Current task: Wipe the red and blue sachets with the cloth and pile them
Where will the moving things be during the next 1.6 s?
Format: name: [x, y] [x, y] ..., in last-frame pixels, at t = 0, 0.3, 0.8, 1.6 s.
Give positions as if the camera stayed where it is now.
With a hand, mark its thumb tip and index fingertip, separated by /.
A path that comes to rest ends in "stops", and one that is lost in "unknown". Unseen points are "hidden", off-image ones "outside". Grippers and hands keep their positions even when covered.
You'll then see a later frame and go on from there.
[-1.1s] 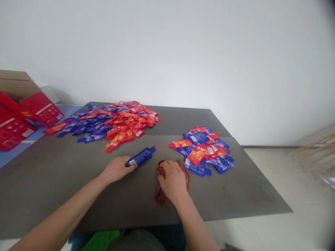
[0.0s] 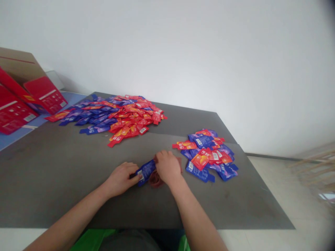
brown cloth: [161, 173] [154, 182] [157, 184] [171, 184]
blue sachet: [146, 171] [144, 172] [140, 174] [151, 174]
right hand: [157, 162]/[156, 161] [147, 170]/[147, 169] [151, 171]/[151, 171] [169, 169]/[167, 168]

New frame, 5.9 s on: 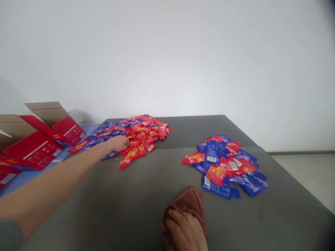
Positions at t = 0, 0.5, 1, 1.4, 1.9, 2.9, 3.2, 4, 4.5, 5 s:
brown cloth: [186, 213] [186, 217] [163, 205] [183, 200] [175, 198] [163, 208] [190, 203] [193, 207] stops
red sachet: hidden [129, 158] [143, 190] [155, 195] [153, 194] [144, 197] [154, 194] [155, 196] [156, 196] [153, 184]
left hand: [126, 148]/[126, 148] [123, 154]/[123, 155] [145, 186]/[142, 189] [142, 191]/[142, 195] [143, 191]/[143, 196] [144, 193]/[142, 199] [143, 193]/[142, 198] [132, 208]/[137, 198] [148, 212]/[149, 197] [141, 187]/[146, 186]
right hand: [171, 231]/[166, 223] [174, 229]/[167, 221] [145, 202]/[145, 197] [175, 181]/[174, 181] [164, 185]/[165, 182] [152, 194]/[152, 192] [185, 185]/[184, 186] [185, 192]/[183, 192] stops

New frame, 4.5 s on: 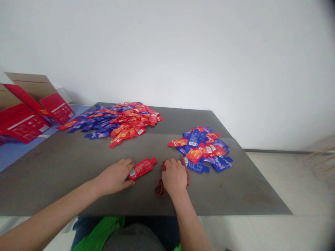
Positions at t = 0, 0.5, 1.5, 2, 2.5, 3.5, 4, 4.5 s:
brown cloth: [171, 178] [171, 178] [153, 155] [153, 155] [153, 160] [161, 181] [165, 182] [166, 176]
red sachet: [141, 169] [140, 160] [136, 158] [136, 160] [138, 163] [141, 162] [145, 153] [167, 151]
left hand: [133, 181]/[135, 170] [128, 162]/[133, 162] [135, 162]/[133, 168] [135, 163]/[133, 169] [136, 163]/[131, 171] [136, 163]/[131, 170] [140, 151]/[140, 154] unknown
right hand: [166, 167]/[165, 167] [166, 169]/[165, 168] [149, 144]/[149, 144] [149, 143]/[148, 144] [147, 145]/[147, 147] [156, 167]/[155, 168] [149, 185]/[151, 183] [146, 183]/[151, 182]

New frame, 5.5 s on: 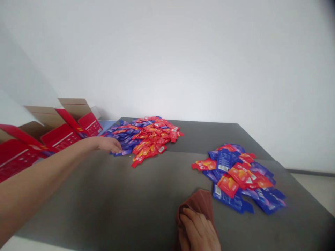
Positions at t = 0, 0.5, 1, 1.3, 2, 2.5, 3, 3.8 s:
brown cloth: [197, 212] [192, 208] [187, 204] [186, 204] [201, 227] [202, 229] [207, 226] [210, 238]
blue sachet: [124, 151] [122, 152] [123, 154] [126, 155] [134, 170] [166, 200] stops
left hand: [121, 154]/[120, 154] [119, 152]/[114, 152] [120, 155]/[117, 154] [122, 154]/[118, 154] [128, 167]/[125, 168] [170, 193]/[167, 194] [164, 195]/[164, 197] [168, 205]/[161, 208]

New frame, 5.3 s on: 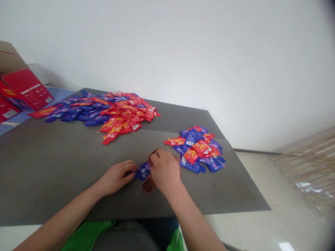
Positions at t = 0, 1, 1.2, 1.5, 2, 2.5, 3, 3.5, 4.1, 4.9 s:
brown cloth: [159, 172] [175, 190] [176, 185] [176, 185] [176, 185] [176, 185] [148, 168] [163, 162] [156, 168] [166, 161]
blue sachet: [146, 170] [149, 171] [149, 171] [146, 168] [147, 169] [141, 170] [139, 167] [144, 165] [140, 168] [145, 164]
left hand: [134, 175]/[135, 178] [134, 174]/[133, 178] [135, 173]/[134, 177] [134, 169]/[133, 174] [131, 168]/[133, 172] [135, 172]/[134, 175] stops
right hand: [154, 162]/[153, 162] [167, 171]/[161, 163] [161, 178]/[157, 163] [159, 168]/[158, 166] [158, 162]/[158, 164] [150, 162]/[152, 164] [146, 161]/[147, 152] [162, 156]/[161, 152] [147, 163]/[146, 162] [158, 154]/[156, 154]

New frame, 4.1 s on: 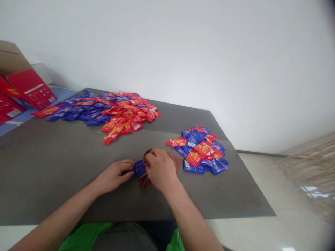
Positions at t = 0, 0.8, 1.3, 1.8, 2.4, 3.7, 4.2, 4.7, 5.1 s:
brown cloth: [156, 170] [166, 163] [160, 178] [176, 183] [178, 180] [157, 185] [162, 182] [165, 184] [159, 189]
blue sachet: [140, 168] [145, 164] [143, 164] [162, 157] [186, 148] [177, 155] stops
red sachet: [112, 136] [112, 136] [112, 136] [112, 136] [112, 136] [112, 135] [115, 131] [105, 131] [118, 153]
left hand: [135, 172]/[136, 176] [134, 172]/[132, 177] [132, 172]/[128, 177] unknown
right hand: [147, 163]/[147, 162] [158, 154]/[156, 154] [156, 172]/[154, 170] [142, 191]/[146, 187] [141, 189]/[147, 186] [152, 191]/[148, 185] [150, 191]/[147, 185] [151, 192]/[147, 184] [155, 193]/[148, 185]

